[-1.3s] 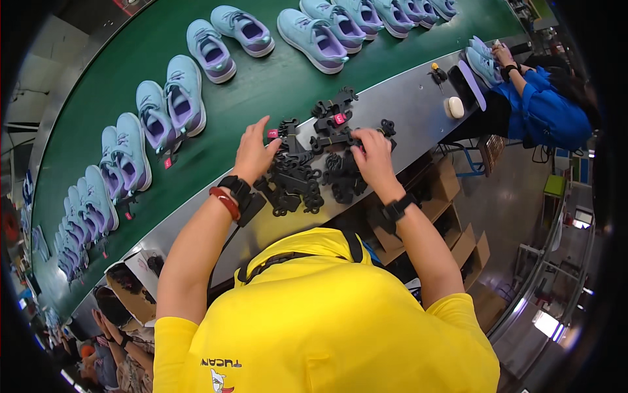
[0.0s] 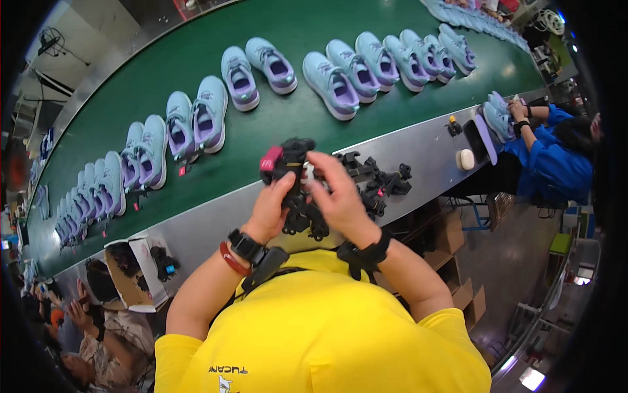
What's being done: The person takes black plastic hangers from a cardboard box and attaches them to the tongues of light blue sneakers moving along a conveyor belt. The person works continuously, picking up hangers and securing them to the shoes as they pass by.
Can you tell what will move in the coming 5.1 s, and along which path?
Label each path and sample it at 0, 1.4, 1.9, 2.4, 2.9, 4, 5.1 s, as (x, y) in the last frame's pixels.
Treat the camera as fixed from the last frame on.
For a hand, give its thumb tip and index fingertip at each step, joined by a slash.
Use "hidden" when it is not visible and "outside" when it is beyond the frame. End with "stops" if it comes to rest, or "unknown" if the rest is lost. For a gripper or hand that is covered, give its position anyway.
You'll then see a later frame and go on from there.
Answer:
small bundle of black hangers: (287, 165) (294, 213) (313, 207) (302, 190) (266, 196) (254, 192) (254, 149)
light blue sneaker: (239, 78) (239, 78) (239, 78) (239, 78) (239, 78) (239, 78) (220, 90)
left hand: (289, 174)/(300, 168) (273, 210)/(267, 202) (286, 205)/(277, 209) (286, 199)/(279, 190) (272, 200)/(261, 189) (231, 127)/(229, 110) (237, 124)/(240, 122)
right hand: (313, 182)/(310, 155) (381, 244)/(383, 246) (389, 219)/(388, 219) outside (389, 391)/outside (272, 211)/(275, 203) (256, 133)/(253, 136)

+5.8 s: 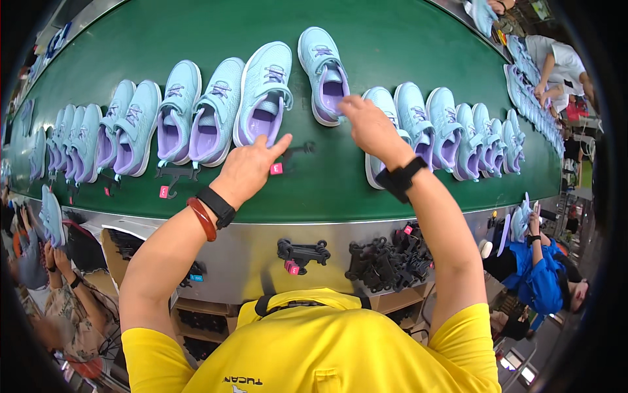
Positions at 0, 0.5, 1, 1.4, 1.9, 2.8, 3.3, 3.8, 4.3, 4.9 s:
small bundle of black hangers: (302, 254) (302, 254) (302, 254) (328, 265) (349, 264) (376, 266) stops
light blue sneaker: (263, 93) (264, 94) (275, 97) stops
light blue sneaker: (324, 76) (322, 84) (319, 96) stops
light blue sneaker: (383, 133) (383, 133) (383, 133) (383, 133) (375, 135) (371, 135) (362, 137) (361, 134) (365, 120) (366, 117)
light blue sneaker: (414, 123) (414, 123) (414, 123) (414, 123) (414, 123) (414, 123) (405, 125) (405, 128) (402, 120) (396, 120)
black hanger with pink tag: hidden hidden hidden hidden (338, 260) (386, 213) (381, 193) (383, 190) (388, 186) (381, 184)
left hand: (262, 160)/(279, 145) (267, 151)/(281, 143) (255, 165)/(281, 146) (329, 183)/(350, 174) (371, 183)/(375, 176) (367, 188)/(377, 180) (362, 196)/(372, 185) (355, 192)/(367, 184) (359, 184)/(380, 171) (411, 180)/(422, 175)
right hand: (349, 120)/(343, 106) (323, 141)/(325, 131) (335, 158)/(333, 142) (325, 261)/(324, 248) (339, 262)/(344, 253) (387, 225)/(380, 214) (412, 181)/(412, 165) (399, 186)/(404, 178) (405, 169)/(405, 162) (360, 265)/(362, 256)

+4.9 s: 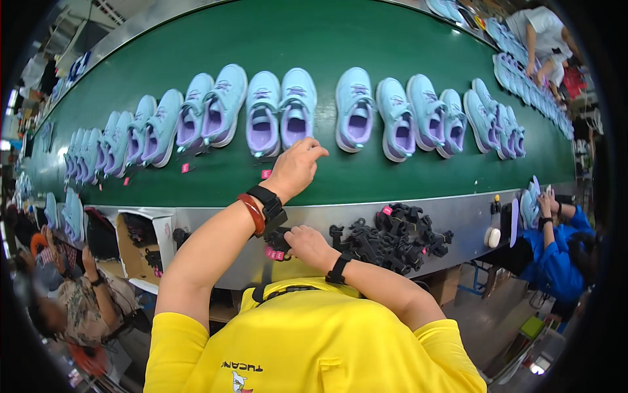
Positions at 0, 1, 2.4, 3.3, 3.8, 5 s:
small bundle of black hangers: (280, 243) (329, 226) (329, 226) (324, 241) (342, 238) (342, 238)
light blue sneaker: (354, 109) (342, 105) (345, 113) (344, 108) stops
light blue sneaker: (395, 119) (395, 119) (393, 111) (374, 112) stops
light blue sneaker: (425, 112) (425, 112) (425, 112) (425, 112) (429, 113) (405, 114)
black hanger with pink tag: hidden (353, 170) (368, 158) (363, 161) stops
black hanger with pink tag: hidden hidden hidden hidden (436, 185) (414, 152)
left hand: (310, 160)/(323, 153) (339, 151)/(342, 144) (345, 162)/(359, 153) (342, 137)/(356, 129) (416, 145)/(428, 135) (383, 145)/(397, 140)
right hand: (291, 251)/(291, 241) (354, 179)/(349, 168) (382, 155)/(383, 146) (332, 245)/(331, 241) (433, 196)/(428, 186) (425, 139)/(427, 133)

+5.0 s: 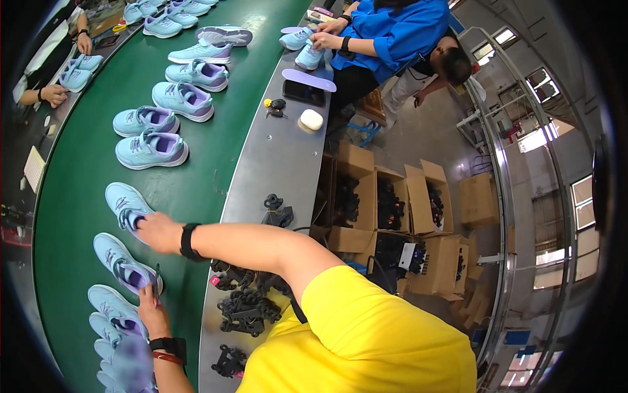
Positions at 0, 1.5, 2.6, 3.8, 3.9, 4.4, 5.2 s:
light blue sneaker: (126, 263) (121, 288) stops
light blue sneaker: (130, 209) (131, 261) stops
light blue sneaker: (151, 150) (151, 150) (151, 150) (136, 194) (135, 194) (132, 202) (134, 211)
light blue sneaker: (145, 121) (145, 121) (145, 121) (145, 121) (145, 121) (152, 152) (148, 165)
black hanger with pink tag: (157, 282) (158, 308) stops
black hanger with pink tag: hidden hidden (217, 299) (183, 216) (184, 214) (167, 206) (166, 215)
left hand: (153, 298)/(150, 281) (161, 338)/(142, 317) (157, 269)/(153, 251) (173, 222)/(165, 207) (181, 223)/(170, 202) (166, 226)/(165, 213) (165, 232)/(164, 225)
right hand: (153, 246)/(148, 239) (211, 316)/(208, 313) (218, 286)/(214, 283) (185, 207)/(184, 214) (178, 201)/(178, 203) (181, 174)/(175, 169) (173, 196)/(172, 197)

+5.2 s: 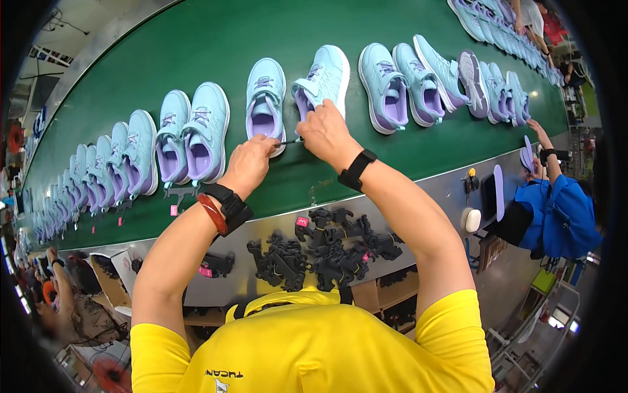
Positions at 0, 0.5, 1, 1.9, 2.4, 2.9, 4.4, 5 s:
small bundle of black hangers: (216, 264) (216, 264) (216, 264) (216, 264) (216, 264) (216, 264) (216, 264) (255, 243)
large pile of black hangers: (324, 251) (324, 251) (324, 251) (330, 242) (354, 237) (386, 224) (420, 212) (428, 208)
light blue sneaker: (265, 103) (260, 108) (256, 112) stops
light blue sneaker: (322, 88) (328, 94) (325, 94) (295, 107) stops
black hanger with pink tag: (286, 143) (280, 144) (271, 144) (275, 161) stops
left hand: (266, 150)/(273, 144) (262, 154)/(267, 151) (259, 153)/(260, 151) (288, 282)/(293, 234) (326, 270)/(338, 226) (365, 255)/(382, 212) (374, 247)/(397, 213) (231, 248)/(235, 227)
right hand: (308, 135)/(307, 135) (306, 142)/(307, 133) (302, 141)/(303, 132) (361, 244)/(377, 204) (360, 250)/(367, 221) (396, 231)/(402, 205) (422, 239)/(428, 223) (280, 250)/(276, 240)

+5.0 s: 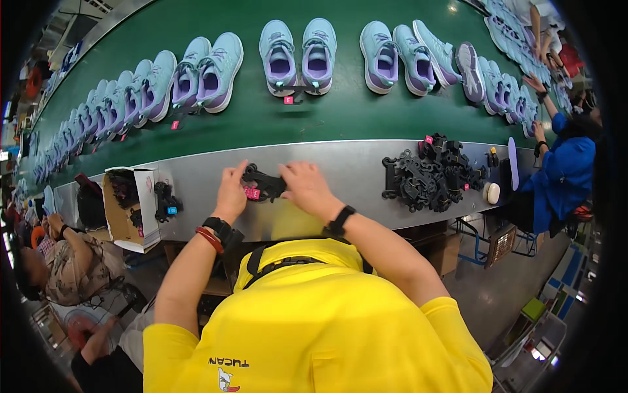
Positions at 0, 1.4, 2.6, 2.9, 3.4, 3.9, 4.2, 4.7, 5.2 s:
small bundle of black hangers: (263, 184) (346, 167) (346, 167) (346, 167) (346, 167) (346, 167) (346, 175) (373, 169) (373, 169)
light blue sneaker: (379, 57) (367, 56) (335, 59) (334, 61) (334, 60) (328, 45) (330, 47) (330, 47) hidden
light blue sneaker: (413, 59) (413, 59) (375, 54) (373, 56) (375, 51) (360, 50) (360, 50) (360, 50) hidden
light blue sneaker: (438, 53) (438, 53) (438, 53) (438, 53) (438, 53) (438, 53) (438, 53) (409, 51) (403, 53)
black hanger with pink tag: hidden (380, 104) (347, 87) (346, 86) (352, 87) (350, 80) (350, 80) (350, 80) hidden
black hanger with pink tag: hidden hidden hidden hidden hidden hidden hidden (373, 150) (409, 118)
left hand: (238, 185)/(246, 163) (361, 97)/(365, 94) (325, 98)/(336, 95) (326, 99)/(336, 96) (328, 100)/(340, 95) (322, 89)/(340, 75) (397, 85)/(406, 74) (404, 90)/(405, 87) (395, 101)/(397, 100)
right hand: (288, 189)/(286, 176) (379, 120)/(376, 111) (372, 95)/(376, 78) (368, 98)/(374, 87) (364, 95)/(368, 85) (370, 139)/(366, 124) (351, 187)/(350, 172) (378, 158)/(379, 157) (412, 120)/(405, 121)

